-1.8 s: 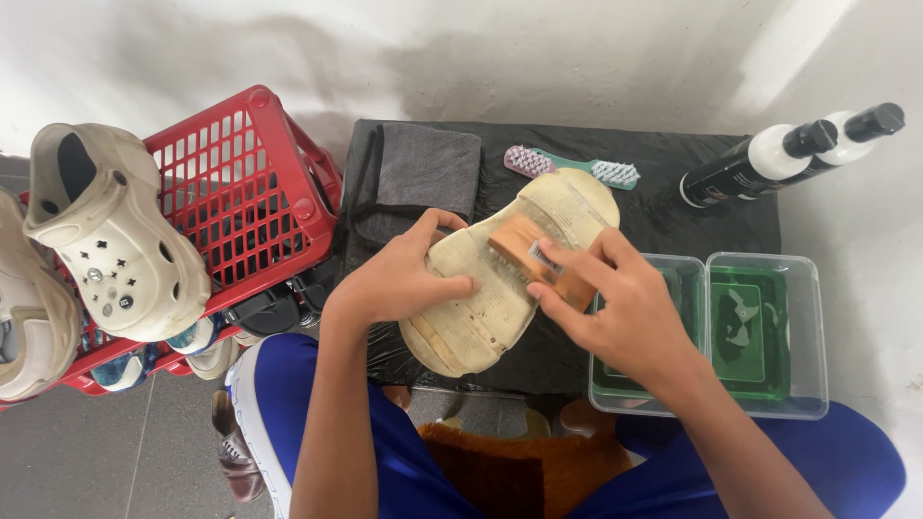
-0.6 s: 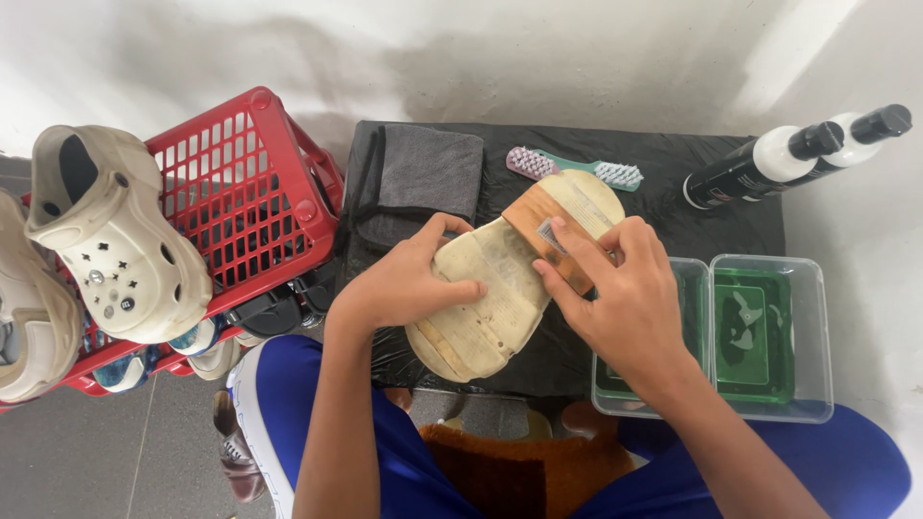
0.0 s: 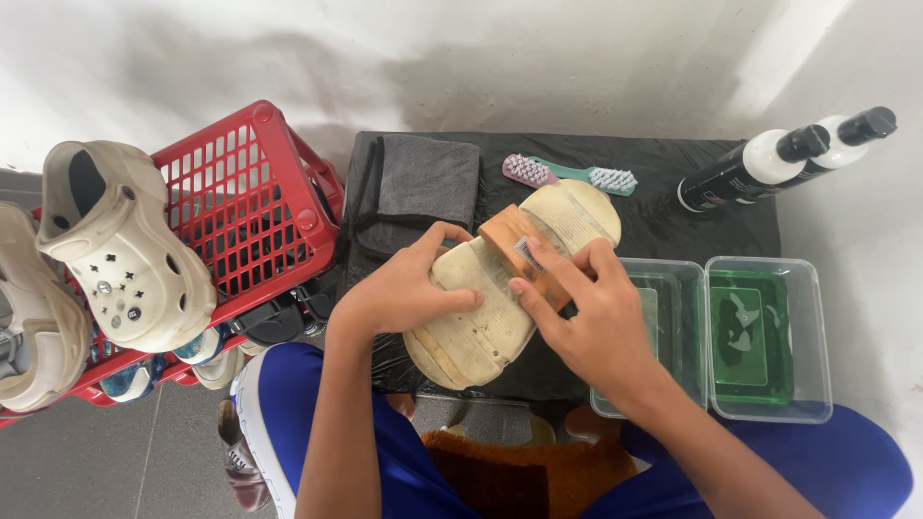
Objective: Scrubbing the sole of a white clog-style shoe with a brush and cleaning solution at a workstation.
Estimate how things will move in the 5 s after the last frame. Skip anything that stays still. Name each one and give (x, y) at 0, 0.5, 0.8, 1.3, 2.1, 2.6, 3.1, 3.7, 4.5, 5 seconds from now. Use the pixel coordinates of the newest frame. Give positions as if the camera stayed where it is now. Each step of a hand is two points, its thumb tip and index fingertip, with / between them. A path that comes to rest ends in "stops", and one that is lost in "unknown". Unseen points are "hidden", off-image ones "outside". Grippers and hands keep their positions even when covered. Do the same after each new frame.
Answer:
wooden scrub brush: (528, 255) (546, 242) (534, 260) (542, 258) (542, 247) (550, 266) (557, 273) (536, 248) (526, 261) (528, 267)
left hand: (493, 302)/(469, 245) (493, 300)/(469, 243) (495, 297)/(471, 242) (478, 290)/(478, 248) (475, 285)/(482, 242) (475, 292)/(479, 245) (472, 290)/(479, 246) (475, 289)/(482, 243) stops
right hand: (517, 283)/(530, 248) (535, 269)/(549, 233) (525, 287)/(532, 250) (529, 289)/(541, 243) (529, 278)/(539, 239) (543, 306)/(551, 258) (557, 326)/(552, 258) (537, 292)/(531, 236) (540, 304)/(523, 247) (546, 318)/(527, 254)

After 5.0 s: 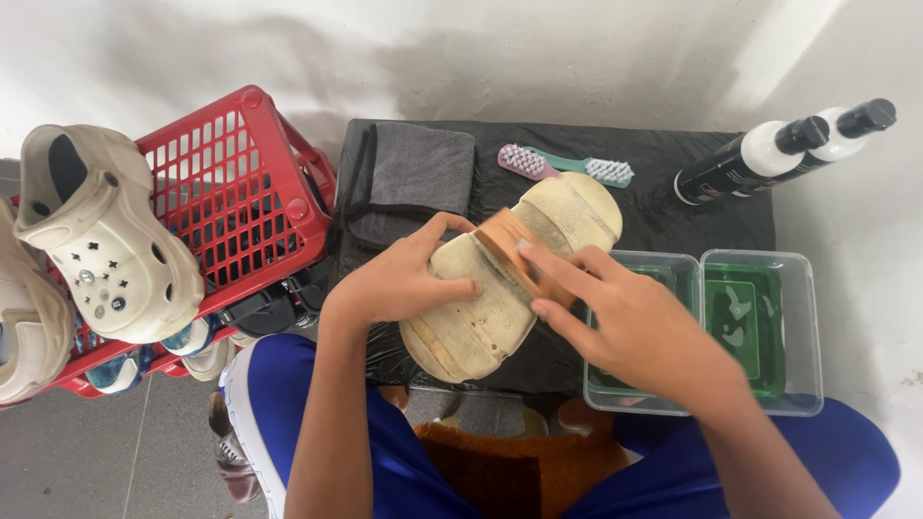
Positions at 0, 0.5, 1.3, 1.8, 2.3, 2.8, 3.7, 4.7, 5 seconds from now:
wooden scrub brush: (525, 261) (538, 282) (523, 253) (549, 274) (554, 281) (545, 260) (542, 254) (577, 269) (569, 246)
right hand: (543, 313)/(524, 248) (552, 324)/(529, 268) (531, 303)/(524, 245) (560, 320)/(549, 267) (561, 330)/(551, 273) (540, 308)/(539, 254) (537, 298)/(536, 245) (570, 315)/(572, 259) (557, 289)/(557, 238)

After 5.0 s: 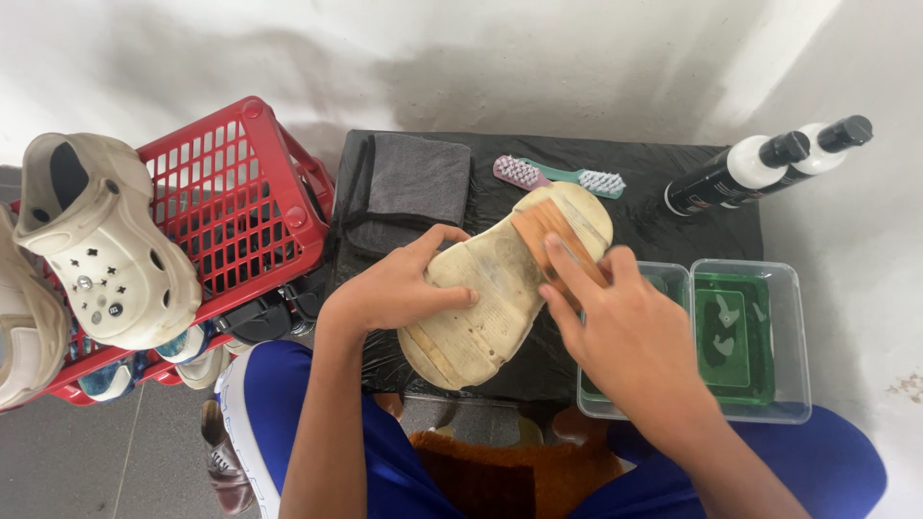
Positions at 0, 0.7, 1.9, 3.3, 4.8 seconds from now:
wooden scrub brush: (561, 254) (554, 238) (551, 257) (542, 241) (564, 224)
right hand: (549, 295)/(549, 246) (542, 276)/(545, 232) (542, 298)/(540, 249) (531, 281)/(531, 233) (559, 257)/(589, 182)

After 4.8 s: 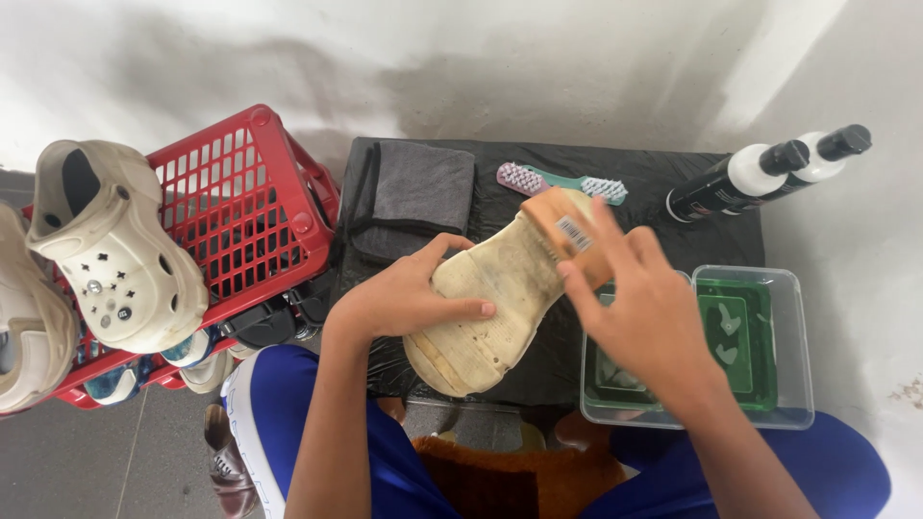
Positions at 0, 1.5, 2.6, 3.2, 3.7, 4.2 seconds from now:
cream clog with dirty sole: (503, 293) (497, 294) (501, 294) (483, 277) stops
wooden scrub brush: (571, 236) (544, 265) (570, 278) (576, 291) (561, 301) (572, 289)
left hand: (493, 308)/(474, 257) (491, 310)/(468, 256) (489, 308)/(470, 252) (473, 281)/(458, 238) stops
right hand: (566, 269)/(595, 195) (540, 296)/(561, 248) (566, 310)/(590, 257) (569, 322)/(589, 265) (557, 330)/(576, 277) (567, 317)/(590, 267)

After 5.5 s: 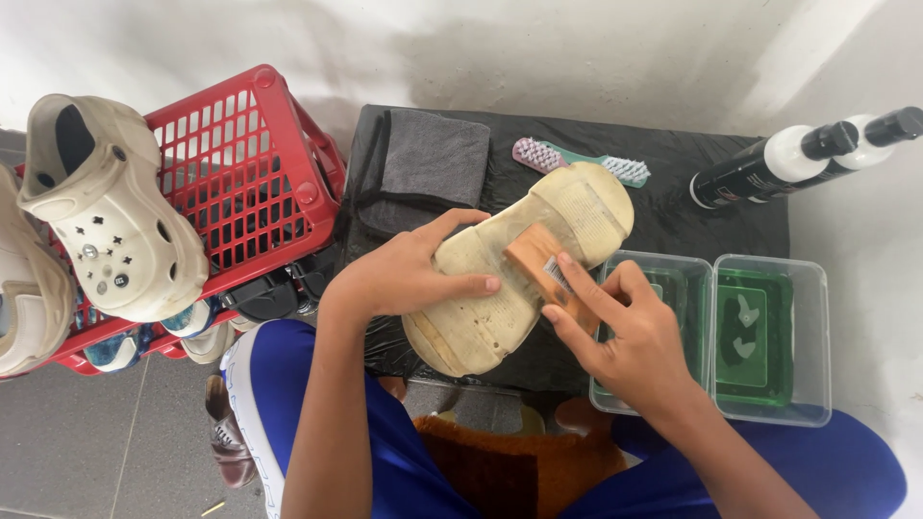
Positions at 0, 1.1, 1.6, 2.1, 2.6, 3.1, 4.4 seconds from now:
wooden scrub brush: (555, 275) (553, 260) (542, 260) (549, 254) (543, 251) (557, 247) (538, 256)
left hand: (502, 287)/(486, 216) (509, 290)/(493, 220) (514, 298)/(494, 223) (518, 297)/(497, 221) (520, 300)/(495, 222) (520, 299)/(498, 222) (504, 292)/(500, 229)
right hand: (552, 310)/(563, 260) (548, 292)/(562, 243) (537, 295)/(547, 247) (535, 293)/(554, 244) (533, 290)/(549, 239) (539, 282)/(563, 235) (539, 294)/(545, 246)

